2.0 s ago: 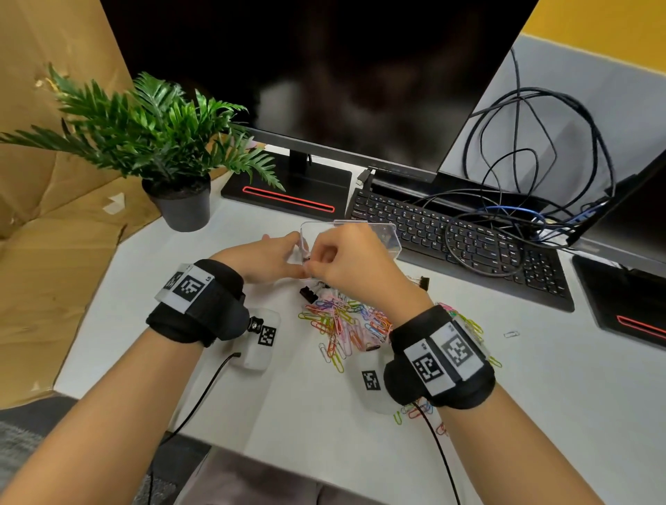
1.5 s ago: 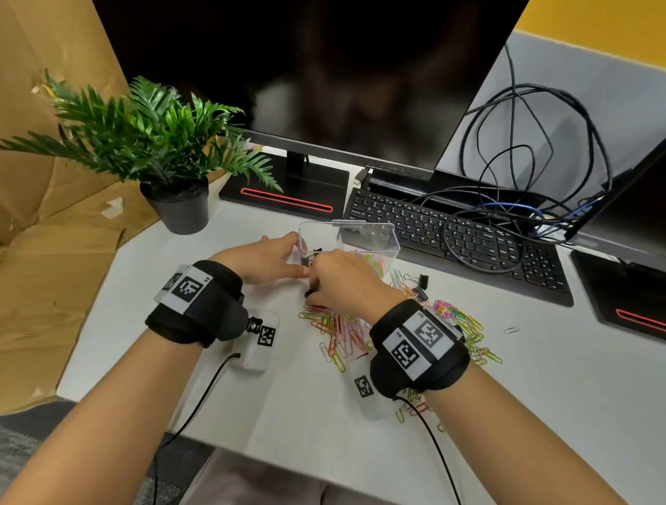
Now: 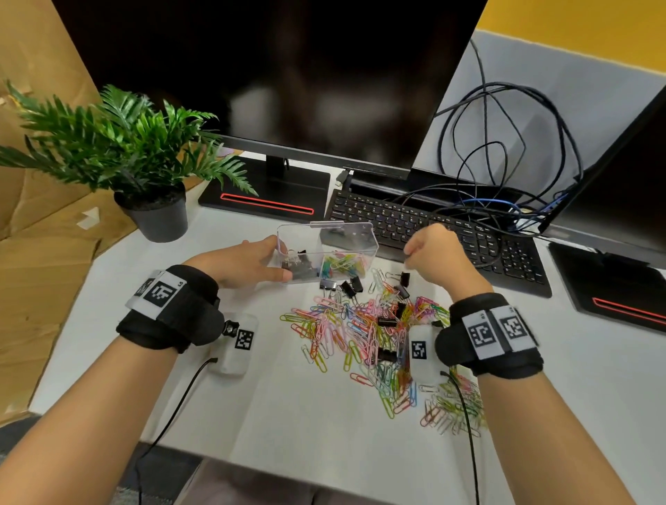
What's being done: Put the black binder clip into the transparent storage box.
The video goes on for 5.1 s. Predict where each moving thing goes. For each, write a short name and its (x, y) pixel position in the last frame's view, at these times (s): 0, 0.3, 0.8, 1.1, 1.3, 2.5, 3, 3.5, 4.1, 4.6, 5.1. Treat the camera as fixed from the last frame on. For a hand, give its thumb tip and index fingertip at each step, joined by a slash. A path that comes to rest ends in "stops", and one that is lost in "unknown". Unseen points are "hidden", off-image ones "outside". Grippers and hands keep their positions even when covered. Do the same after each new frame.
black binder clip: (405, 279) (402, 276) (388, 246) (377, 222) (326, 228) hidden hidden hidden hidden hidden hidden
black binder clip: (403, 294) (403, 294) (403, 294) (403, 294) (403, 294) (403, 294) (398, 290) (397, 273) (324, 226) hidden hidden
left hand: (293, 274)/(287, 255) (292, 274)/(286, 255) (293, 273)/(286, 254) (292, 274)/(286, 257) (292, 275)/(285, 258) (289, 276)/(281, 270) (324, 292)/(310, 239) (312, 276)/(300, 251) (308, 285)/(296, 258) (304, 281)/(291, 257) (300, 280)/(287, 255)
right hand: (410, 262)/(403, 256) (396, 285)/(404, 268) (405, 273)/(404, 269) (386, 224)/(378, 222) (332, 230)/(323, 224) (393, 246)/(394, 239) (393, 298)/(406, 288) (394, 280)/(409, 280) (331, 230)/(332, 227) (397, 236)/(384, 237) (397, 282)/(374, 275)

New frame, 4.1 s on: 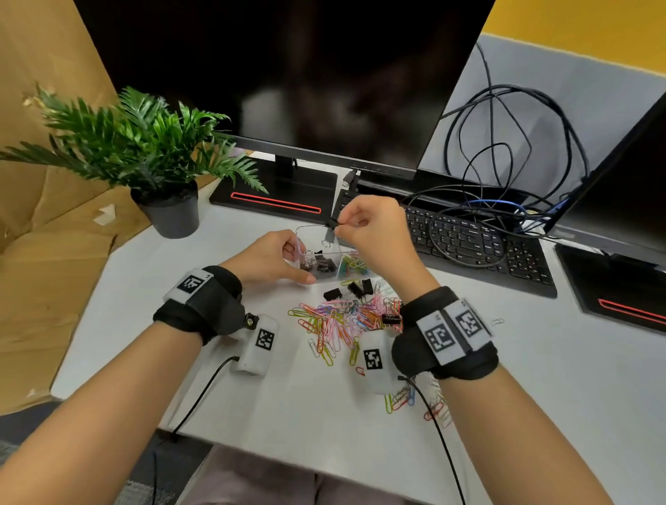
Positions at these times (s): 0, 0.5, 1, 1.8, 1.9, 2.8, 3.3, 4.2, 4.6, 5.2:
transparent storage box: (333, 255) (341, 251) (337, 249) (330, 247) (329, 246) (329, 247) (329, 247) (324, 248) (322, 246) (330, 244)
bunch of pink paperclips: hidden hidden hidden hidden hidden (376, 289) (388, 239) hidden hidden hidden
left hand: (315, 281)/(303, 255) (312, 278)/(299, 255) (308, 277)/(295, 252) (301, 274)/(287, 251) stops
right hand: (339, 227)/(339, 224) (403, 235)/(390, 235) (402, 280)/(380, 273) (396, 288)/(371, 281) (388, 298)/(374, 266) (386, 296)/(382, 295) (385, 249)/(385, 241) (349, 226)/(338, 225) (359, 241)/(352, 252) (363, 305)/(352, 280)

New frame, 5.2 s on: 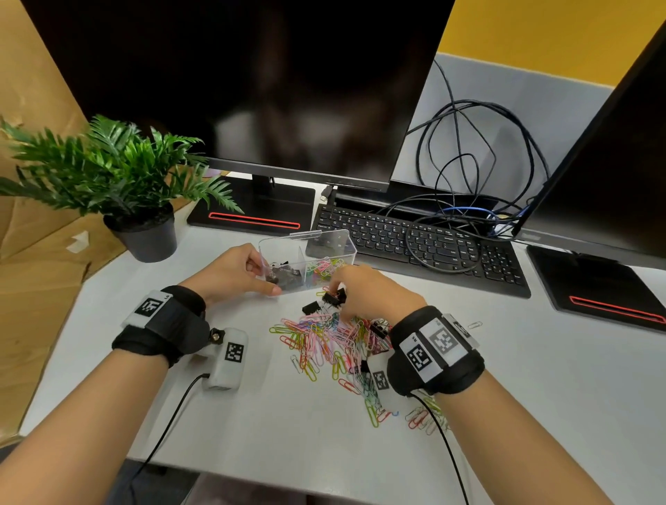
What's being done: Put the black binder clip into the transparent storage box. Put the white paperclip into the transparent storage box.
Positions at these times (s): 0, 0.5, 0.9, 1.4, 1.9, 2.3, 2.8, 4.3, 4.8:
black binder clip: (341, 296) (340, 294) (348, 294) (315, 245) hidden hidden hidden hidden hidden
white paperclip bunched with colored ones: hidden hidden hidden hidden hidden hidden hidden (423, 279) (369, 220)
right hand: (344, 318)/(332, 294) (343, 300)/(338, 288) (353, 300)/(349, 295) (317, 253)/(314, 249) (300, 246)/(293, 233) (472, 316)/(462, 296) (430, 354)/(434, 337) (420, 299)/(425, 282) (368, 236)/(366, 227)

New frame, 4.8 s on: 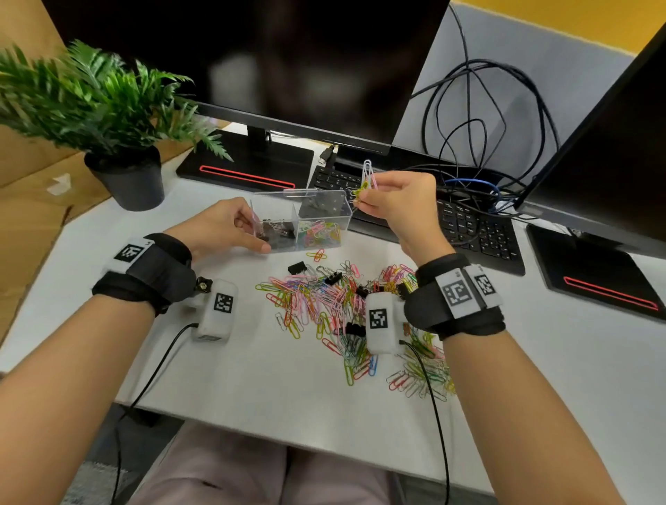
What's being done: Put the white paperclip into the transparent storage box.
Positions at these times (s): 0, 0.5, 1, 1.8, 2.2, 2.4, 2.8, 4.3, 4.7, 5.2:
transparent storage box: (300, 221) (299, 221) (300, 221) (301, 221) (300, 222) (290, 221) (282, 221) (301, 220) (301, 221) (296, 221)
black binder clip: (333, 278) (333, 278) (333, 278) (340, 275) (332, 252) (308, 226) (278, 212) hidden hidden hidden
black binder clip: (297, 268) (297, 268) (297, 268) (297, 268) (297, 268) (297, 268) (297, 268) (307, 266) (312, 248) (311, 215)
right hand: (364, 196)/(362, 185) (345, 201)/(338, 191) (339, 273)/(329, 263) (339, 286)/(330, 267) (331, 251)/(335, 245) (310, 227)/(313, 226) (280, 208)/(279, 212) (315, 270)/(305, 262) (319, 256)/(320, 251) (322, 220)/(320, 219)

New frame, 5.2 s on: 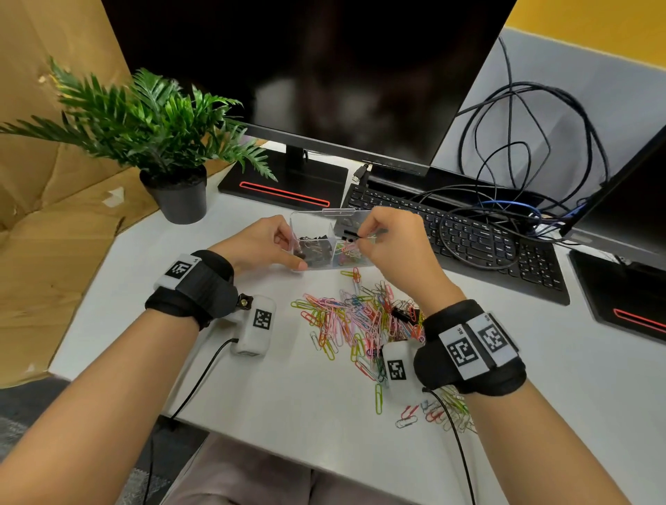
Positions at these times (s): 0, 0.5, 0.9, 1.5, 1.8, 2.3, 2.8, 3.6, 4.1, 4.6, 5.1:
black binder clip: (351, 235) (310, 234) hidden hidden hidden hidden hidden hidden hidden hidden hidden
black binder clip: (400, 314) (400, 314) (400, 314) (392, 309) (394, 279) (335, 209) (309, 230) hidden hidden hidden hidden
black binder clip: (441, 317) (441, 317) (441, 317) (441, 317) (441, 317) (441, 317) (441, 317) (441, 317) (439, 315) (432, 313) (424, 307)
right hand: (361, 241)/(360, 240) (329, 225)/(325, 229) (404, 270)/(402, 261) (394, 318)/(399, 308) (389, 289)/(399, 289) (341, 212)/(333, 205) (319, 224)/(312, 217) (446, 315)/(453, 309) (424, 306)/(450, 305) (431, 306)/(434, 303) (425, 317)/(426, 310)

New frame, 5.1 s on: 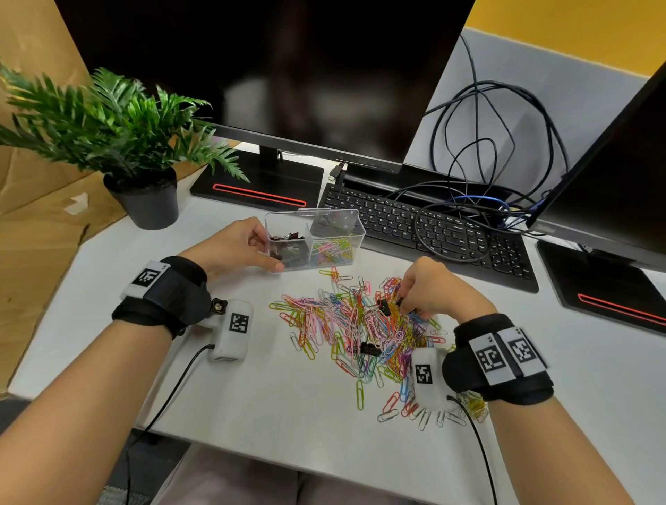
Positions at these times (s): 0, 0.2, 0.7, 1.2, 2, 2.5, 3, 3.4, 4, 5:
transparent storage box: (314, 239) (315, 240) (315, 239) (298, 243) (315, 240) (314, 239) (314, 239) (314, 239) (304, 240) (314, 239)
black binder clip: (401, 302) (398, 298) (393, 257) (302, 215) hidden hidden hidden hidden hidden hidden
black binder clip: (384, 307) (384, 307) (384, 307) (384, 307) (384, 307) (384, 299) (370, 294) (374, 281) hidden hidden
right hand: (403, 312)/(404, 305) (401, 304)/(405, 304) (389, 262)/(397, 264) (298, 218)/(301, 213) (389, 296)/(387, 289) (387, 301)/(392, 291) (371, 306)/(383, 293) (377, 288)/(388, 284) (316, 228)/(324, 227) (371, 361)/(368, 342)

